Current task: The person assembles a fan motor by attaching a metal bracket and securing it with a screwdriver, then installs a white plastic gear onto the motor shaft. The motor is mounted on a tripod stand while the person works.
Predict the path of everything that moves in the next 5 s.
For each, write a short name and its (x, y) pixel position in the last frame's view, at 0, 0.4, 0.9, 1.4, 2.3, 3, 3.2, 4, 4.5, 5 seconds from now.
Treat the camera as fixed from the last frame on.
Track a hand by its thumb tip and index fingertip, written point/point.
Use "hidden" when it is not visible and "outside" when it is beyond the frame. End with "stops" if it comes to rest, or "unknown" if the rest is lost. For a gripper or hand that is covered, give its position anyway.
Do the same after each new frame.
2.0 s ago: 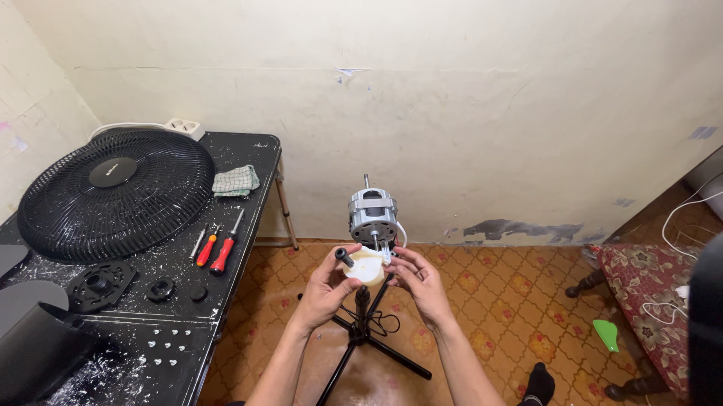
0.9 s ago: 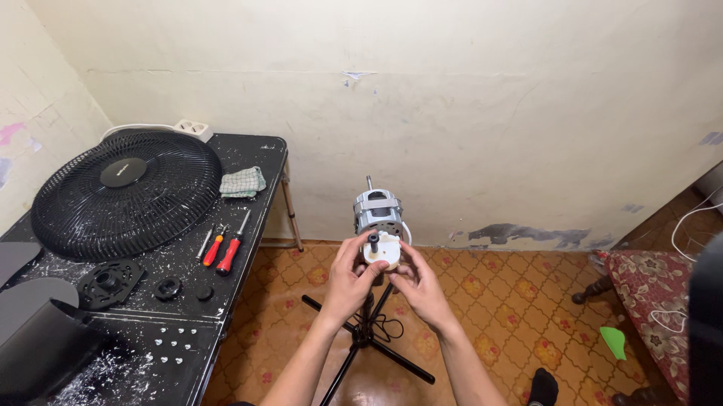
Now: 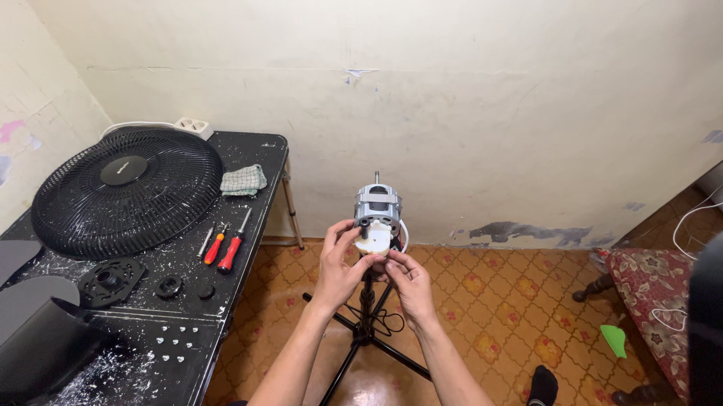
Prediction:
left hand: (379, 256)/(363, 228) (383, 258)/(367, 230) (350, 253)/(339, 220) (355, 221)/(365, 204) (351, 220)/(365, 200) (384, 261)/(357, 230) (380, 261)/(352, 216) (377, 259)/(365, 216) stops
right hand: (389, 264)/(386, 252) (389, 262)/(380, 251) (388, 258)/(382, 249) (387, 257)/(379, 248) (386, 261)/(370, 256) (386, 261)/(374, 258) (410, 251)/(401, 246) (400, 210)/(404, 187) (387, 263)/(390, 250) (386, 259)/(385, 247)

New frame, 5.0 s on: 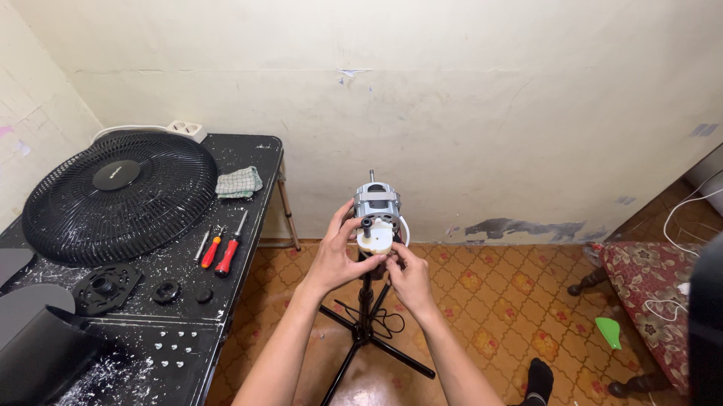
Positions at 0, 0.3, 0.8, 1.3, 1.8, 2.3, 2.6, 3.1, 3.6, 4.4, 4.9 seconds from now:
left hand: (382, 257)/(367, 218) (385, 255)/(369, 216) (383, 254)/(367, 216) (381, 254)/(366, 217) (382, 255)/(366, 217) (382, 257)/(366, 219) (384, 255)/(367, 219) (386, 254)/(369, 217) (385, 253)/(371, 213) (384, 263)/(345, 197) (377, 265)/(348, 191)
right hand: (386, 257)/(385, 246) (389, 256)/(389, 241) (391, 257)/(382, 247) (393, 253)/(385, 247) (393, 249)/(382, 250) (391, 244)/(381, 257) (392, 242)/(385, 259) (393, 242)/(390, 259) (389, 224)/(398, 184) (371, 230)/(372, 192) (374, 232)/(376, 193)

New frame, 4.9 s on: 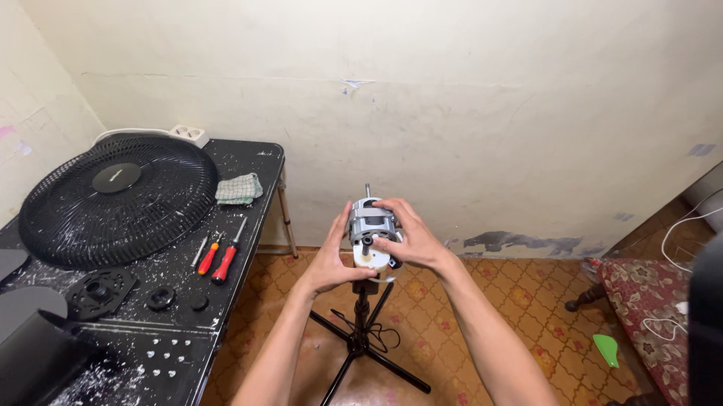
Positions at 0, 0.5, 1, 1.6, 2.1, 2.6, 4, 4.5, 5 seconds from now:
white plastic gearbox with black knob: (371, 255) (371, 255) (368, 250) (359, 226) (360, 230) (379, 248) (374, 249) (378, 253) (379, 256)
silver fan motor: (371, 220) (372, 221) (370, 216) (372, 198) (371, 200) (378, 214) (379, 222) stops
left hand: (375, 277)/(347, 201) (371, 275)/(353, 206) (381, 270)/(351, 197) (382, 253)/(354, 230) (373, 246)/(363, 235) (378, 273)/(369, 253) (392, 270)/(366, 218) (377, 274)/(365, 240) (375, 277)/(354, 243)
right hand: (373, 244)/(376, 204) (373, 246)/(375, 208) (369, 240)/(375, 192) (363, 214)/(382, 174) (363, 218)/(382, 179) (378, 239)/(380, 190) (389, 263)/(376, 262) stops

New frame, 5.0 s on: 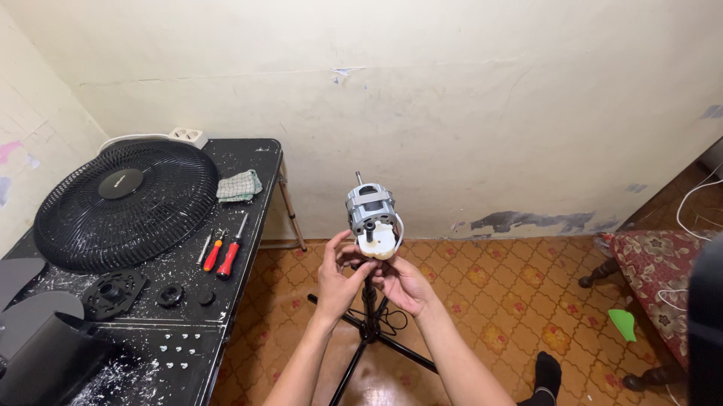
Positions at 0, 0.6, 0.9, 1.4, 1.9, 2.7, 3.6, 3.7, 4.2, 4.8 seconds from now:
white plastic gearbox with black knob: (377, 241) (381, 252) (389, 255) (395, 252) (399, 251) (378, 230) (343, 229) (342, 228) (356, 228) (363, 230)
silver fan motor: (371, 206) (371, 206) (371, 206) (371, 206) (371, 206) (371, 200) (343, 198) (341, 197) (358, 199) (369, 202)
left hand: (373, 263)/(350, 230) (394, 267)/(368, 243) (402, 268)/(378, 237) (406, 268)/(385, 238) (401, 271)/(393, 232) (382, 248)/(382, 206) (355, 252)/(343, 193) (356, 252)/(341, 191) (368, 251)/(369, 190) (372, 255)/(378, 196)
right hand: (389, 251)/(373, 250) (393, 254)/(380, 250) (396, 256)/(381, 251) (402, 260)/(382, 253) (402, 260)/(383, 249) (393, 248)/(379, 254) (348, 245)/(356, 219) (347, 245)/(356, 219) (360, 265)/(393, 207) (388, 213)/(382, 190)

